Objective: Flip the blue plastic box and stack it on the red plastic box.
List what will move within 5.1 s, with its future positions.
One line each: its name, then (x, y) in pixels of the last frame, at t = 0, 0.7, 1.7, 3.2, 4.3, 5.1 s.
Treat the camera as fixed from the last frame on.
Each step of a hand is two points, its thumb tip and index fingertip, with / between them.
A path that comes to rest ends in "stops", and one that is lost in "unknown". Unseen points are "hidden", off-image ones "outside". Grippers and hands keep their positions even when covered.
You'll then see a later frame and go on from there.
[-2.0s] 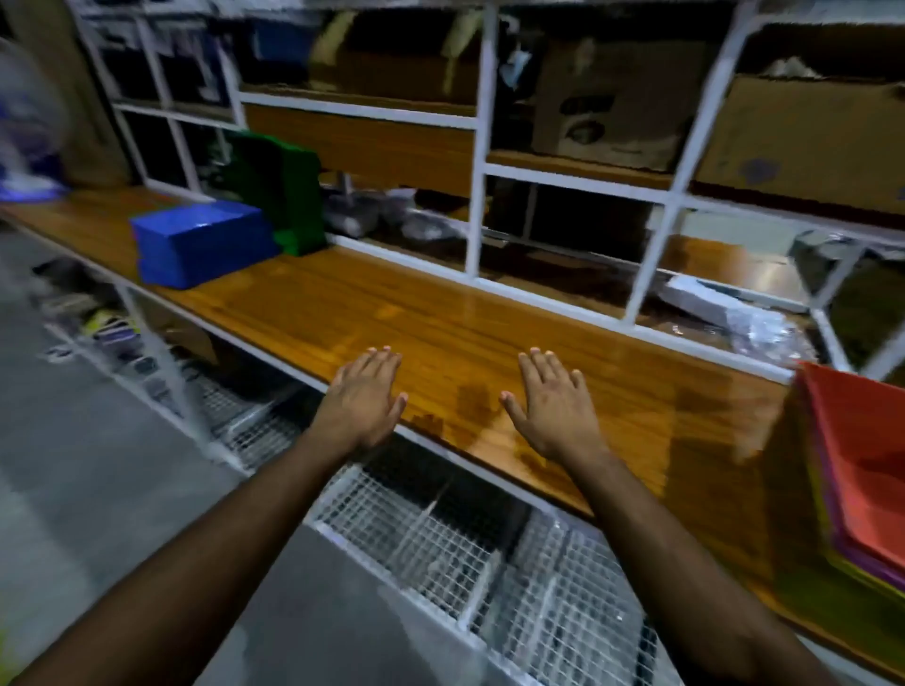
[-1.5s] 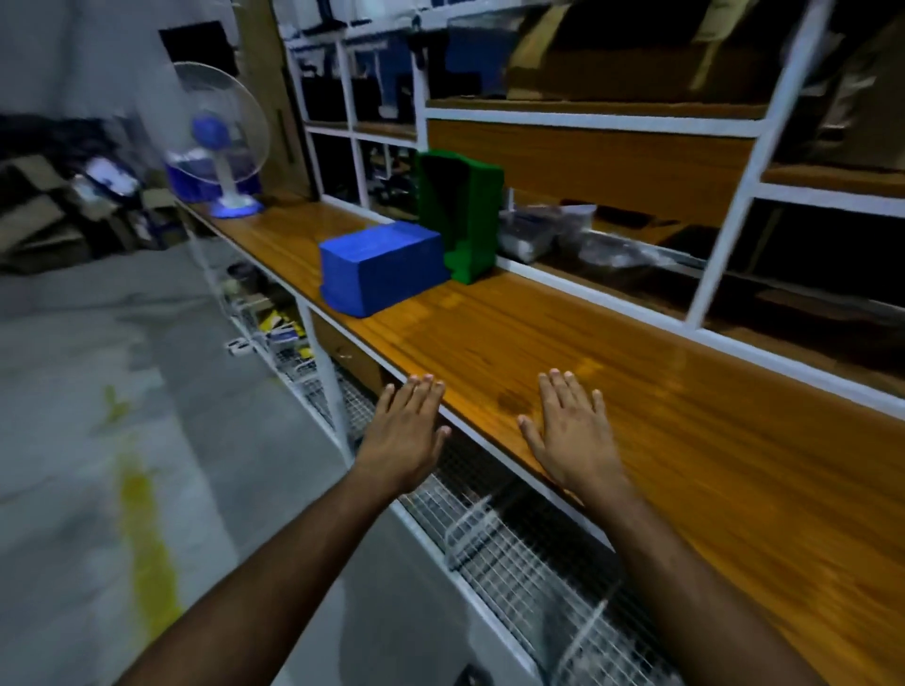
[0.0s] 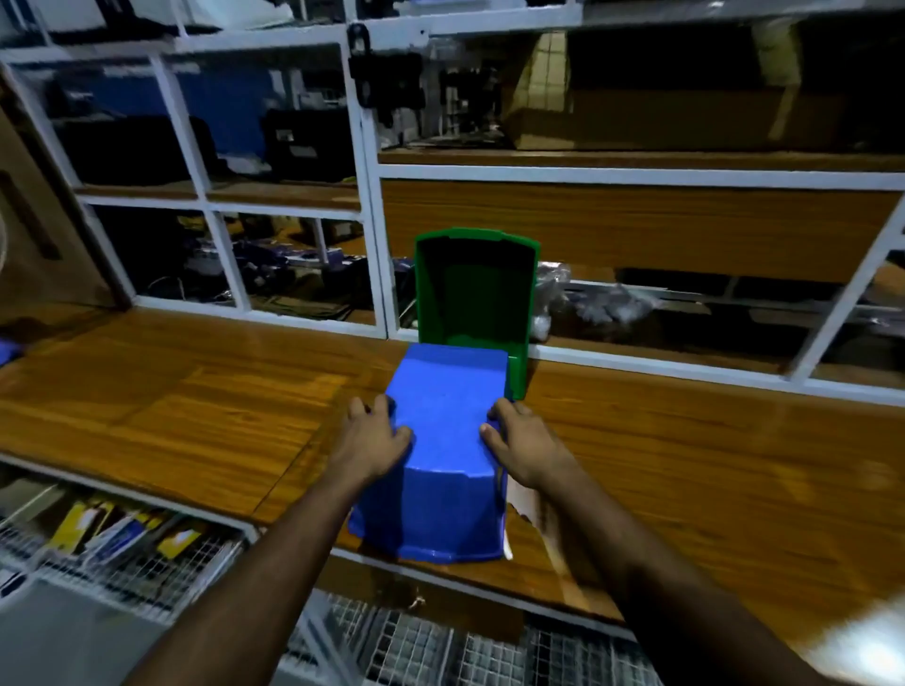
blue plastic box: (441, 446) (655, 495) (662, 453) (597, 469) outside hidden
left hand: (407, 428)/(387, 405) (622, 489)/(599, 441) (659, 417)/(645, 402) (521, 440)/(537, 426) outside unknown
right hand: (482, 429)/(491, 421) (727, 473)/(743, 470) (721, 418)/(728, 418) (677, 460)/(681, 433) unknown

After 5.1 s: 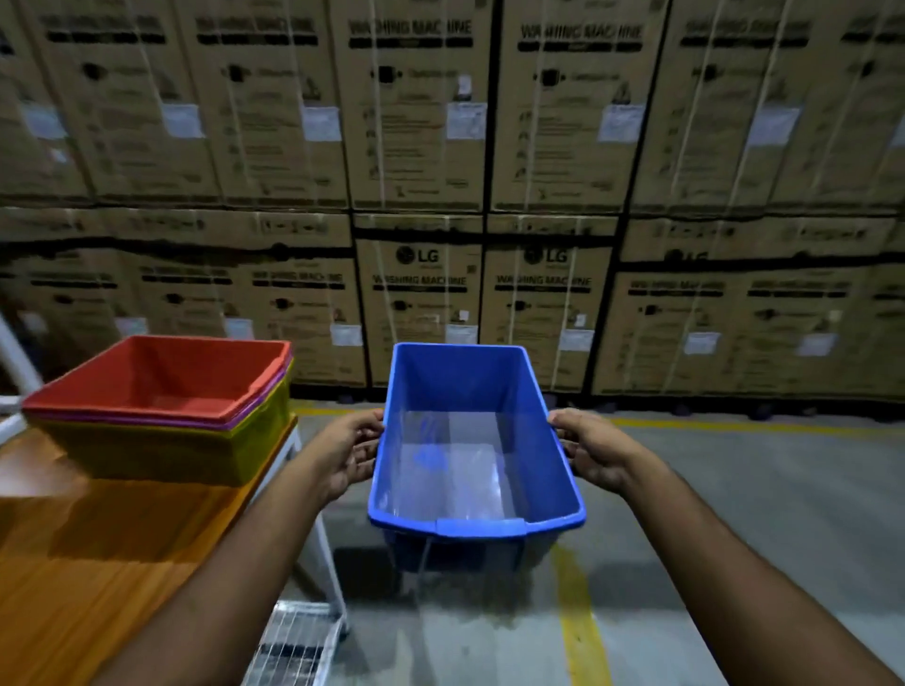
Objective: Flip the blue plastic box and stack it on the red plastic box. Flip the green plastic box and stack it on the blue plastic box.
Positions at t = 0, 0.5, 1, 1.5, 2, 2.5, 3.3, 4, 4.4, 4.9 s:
blue plastic box: (470, 453) (413, 316) (249, 288) (194, 320) (187, 364) (187, 385) (192, 364) stops
left hand: (384, 428)/(396, 420) (348, 288)/(352, 285) (160, 261)/(164, 257) (103, 317)/(108, 309) (131, 380)/(128, 379) (138, 410)/(120, 411) (43, 533)/outside unknown
right hand: (546, 426)/(543, 424) (465, 274)/(459, 278) (294, 233)/(303, 236) (216, 264)/(236, 262) (216, 307)/(214, 314) (222, 331)/(223, 340) (115, 410)/(59, 394) unknown

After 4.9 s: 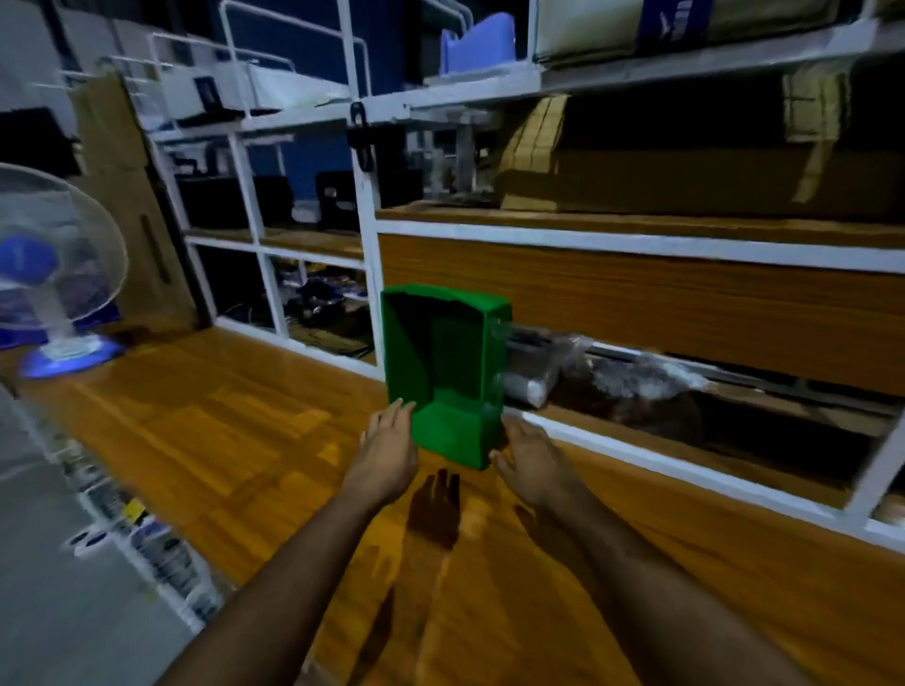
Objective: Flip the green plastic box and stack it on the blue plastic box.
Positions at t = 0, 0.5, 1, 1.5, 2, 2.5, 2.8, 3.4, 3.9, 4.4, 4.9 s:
green plastic box: (444, 372) (439, 368) (455, 397) (534, 529) (527, 553) (527, 571) (525, 535) (567, 544) outside hidden hidden
left hand: (410, 440)/(409, 400) (390, 354)/(389, 341) (395, 361)/(403, 359) (464, 450)/(472, 458) (525, 458)/(540, 441) (527, 465)/(543, 458) (488, 444)/(502, 438) (498, 459)/(511, 465) (861, 671)/(901, 682) unknown
right hand: (491, 451)/(505, 414) (488, 392)/(487, 380) (512, 400)/(517, 399) (615, 481)/(622, 505) (591, 484)/(594, 492) (583, 484)/(580, 464) (632, 485)/(644, 462) (670, 545)/(664, 544) outside unknown

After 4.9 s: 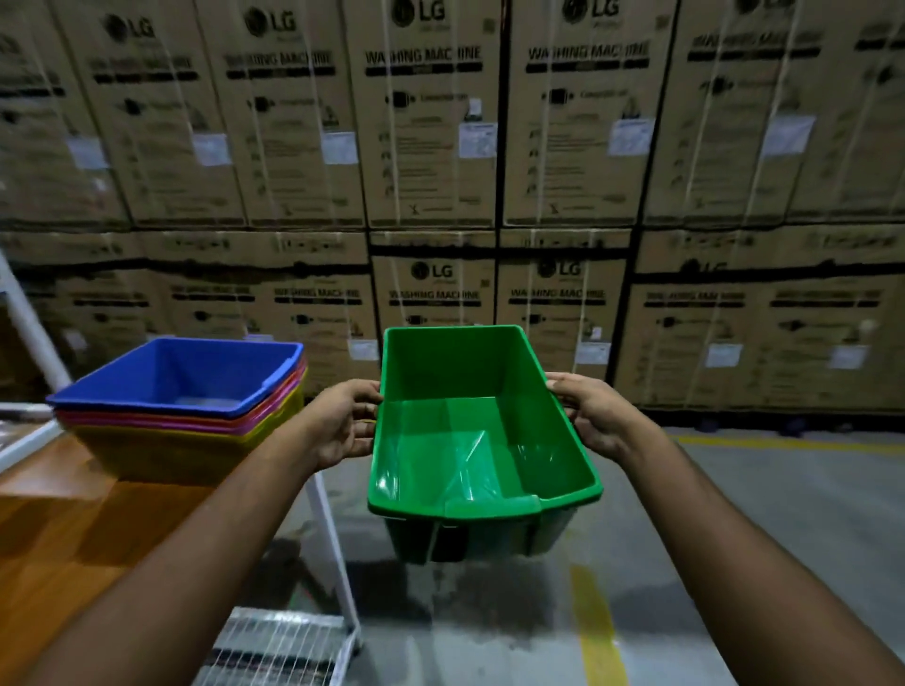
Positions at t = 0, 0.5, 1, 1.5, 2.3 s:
green plastic box: (475, 438) (367, 297) (233, 300) (204, 338) (216, 363)
left hand: (380, 400)/(399, 394) (292, 271)/(302, 267) (148, 290)/(156, 281) (124, 341)/(127, 332) (160, 387)/(137, 380)
right hand: (546, 387)/(532, 380) (412, 256)/(401, 257) (253, 252)/(238, 254) (223, 292)/(205, 297) (236, 330)/(230, 333)

